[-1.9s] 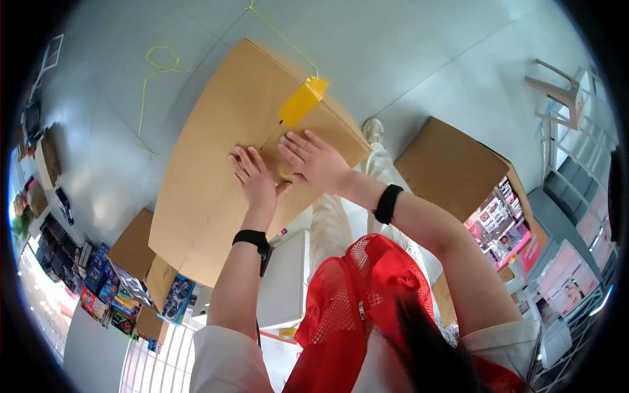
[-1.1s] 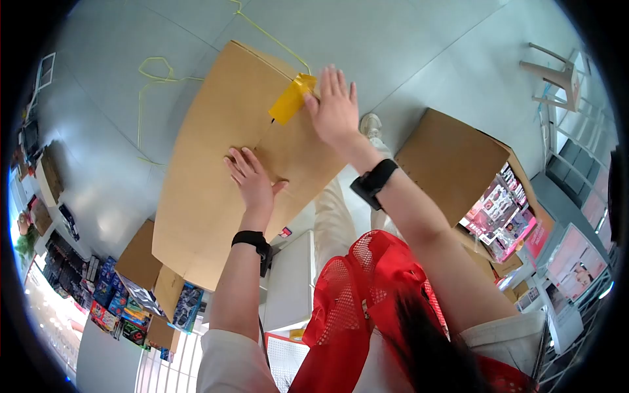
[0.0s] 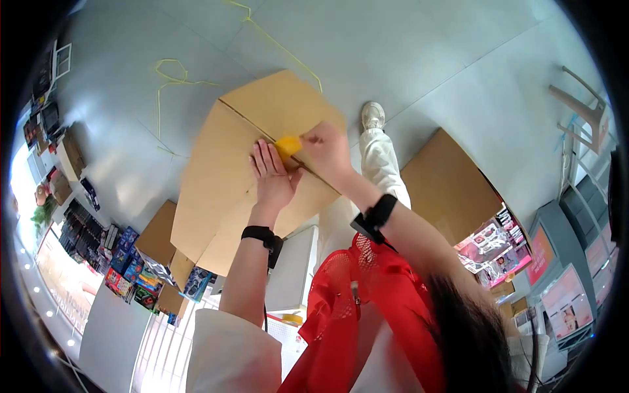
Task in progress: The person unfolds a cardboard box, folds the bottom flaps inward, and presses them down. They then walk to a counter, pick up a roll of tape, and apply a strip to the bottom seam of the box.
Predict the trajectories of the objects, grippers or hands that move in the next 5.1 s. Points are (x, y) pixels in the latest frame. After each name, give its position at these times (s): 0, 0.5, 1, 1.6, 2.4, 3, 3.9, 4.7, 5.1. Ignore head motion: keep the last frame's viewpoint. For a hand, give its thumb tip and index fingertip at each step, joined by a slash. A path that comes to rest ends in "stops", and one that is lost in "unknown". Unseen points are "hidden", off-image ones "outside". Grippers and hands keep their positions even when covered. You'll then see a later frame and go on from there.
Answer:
large plain cardboard box: (255, 169) (249, 175) (240, 185) stops
strip of yellow tape: (287, 146) (275, 156) (270, 156) (266, 154) (271, 157) (273, 156) (278, 157) (273, 149) (272, 149)
left hand: (298, 170)/(268, 145) (296, 166)/(271, 139) (288, 166)/(274, 142) (256, 162)/(256, 157) (258, 163)/(260, 155) (271, 168)/(271, 158) (270, 157)/(273, 154) (274, 163)/(273, 157) (275, 162)/(273, 156)
right hand: (305, 142)/(306, 139) (277, 200)/(274, 194) (282, 156)/(283, 152) (273, 155)/(274, 151) (307, 162)/(296, 155) (283, 166)/(283, 160) (294, 165)/(295, 162) (282, 161)/(285, 161) (283, 158)/(285, 161)

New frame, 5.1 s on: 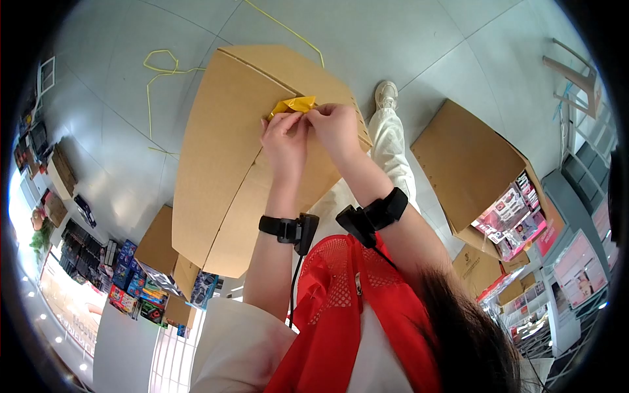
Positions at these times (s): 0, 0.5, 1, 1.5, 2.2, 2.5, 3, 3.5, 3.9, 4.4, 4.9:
strip of yellow tape: (296, 105) (297, 105) (296, 106) (297, 103) (296, 103) (300, 101) (300, 101) (296, 109) (294, 110) (300, 110) (280, 113)
left hand: (301, 118)/(298, 112) (301, 117)/(300, 116) (302, 118)/(303, 118) (297, 111)/(298, 109) (284, 98)/(288, 98) (288, 100)/(290, 99) (287, 98)/(290, 100) (278, 96)/(281, 97) (278, 95)/(280, 96) (282, 93)/(284, 94) (264, 94)/(273, 94)
right hand: (311, 112)/(312, 118) (316, 112)/(310, 117) (310, 116)/(313, 116) (312, 111)/(306, 114) (308, 115)/(301, 117) (311, 106)/(311, 120) (306, 111)/(303, 121) (310, 125)/(304, 132) (330, 106)/(314, 119) (317, 112)/(319, 120) (340, 136)/(345, 143)

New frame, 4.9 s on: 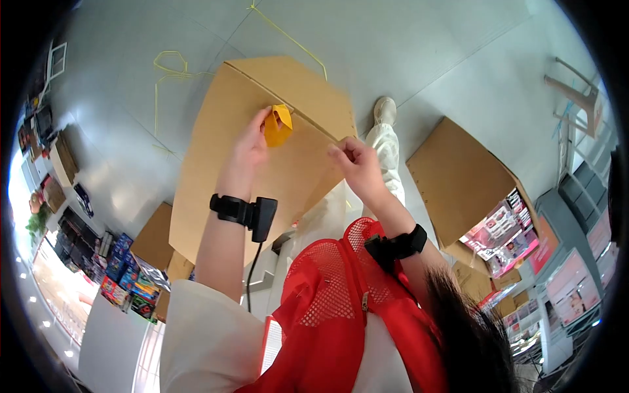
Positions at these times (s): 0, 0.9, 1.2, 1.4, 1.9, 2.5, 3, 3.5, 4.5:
strip of yellow tape: (278, 125) (303, 100) (299, 105) (299, 114) (303, 96) (306, 107) (309, 98) (303, 110) (298, 112)
left hand: (264, 107)/(273, 107) (289, 139)/(282, 127) (311, 154)/(289, 127) stops
right hand: (330, 151)/(334, 157) (326, 81)/(331, 82) (319, 92)/(318, 87) (313, 105)/(308, 100) (317, 74)/(320, 74) (318, 93)/(326, 90) (330, 70)/(334, 72) (308, 91)/(317, 95) (300, 125)/(315, 107)

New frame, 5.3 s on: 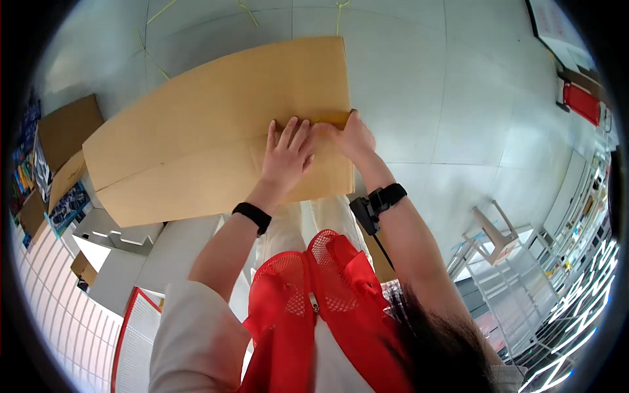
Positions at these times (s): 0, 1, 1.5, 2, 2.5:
large plain cardboard box: (231, 138) (195, 145) (176, 193) (158, 214) (169, 209)
strip of yellow tape: (331, 120) (312, 166) (243, 250) (236, 260) (233, 250)
left hand: (310, 153)/(314, 126) (293, 185)/(286, 161) (244, 253)/(233, 240) (238, 265)/(225, 254) (246, 258)/(229, 246)
right hand: (325, 124)/(350, 121) (327, 176)/(332, 176) (274, 251)/(269, 246) (232, 169)/(233, 162) (243, 145)/(247, 133)

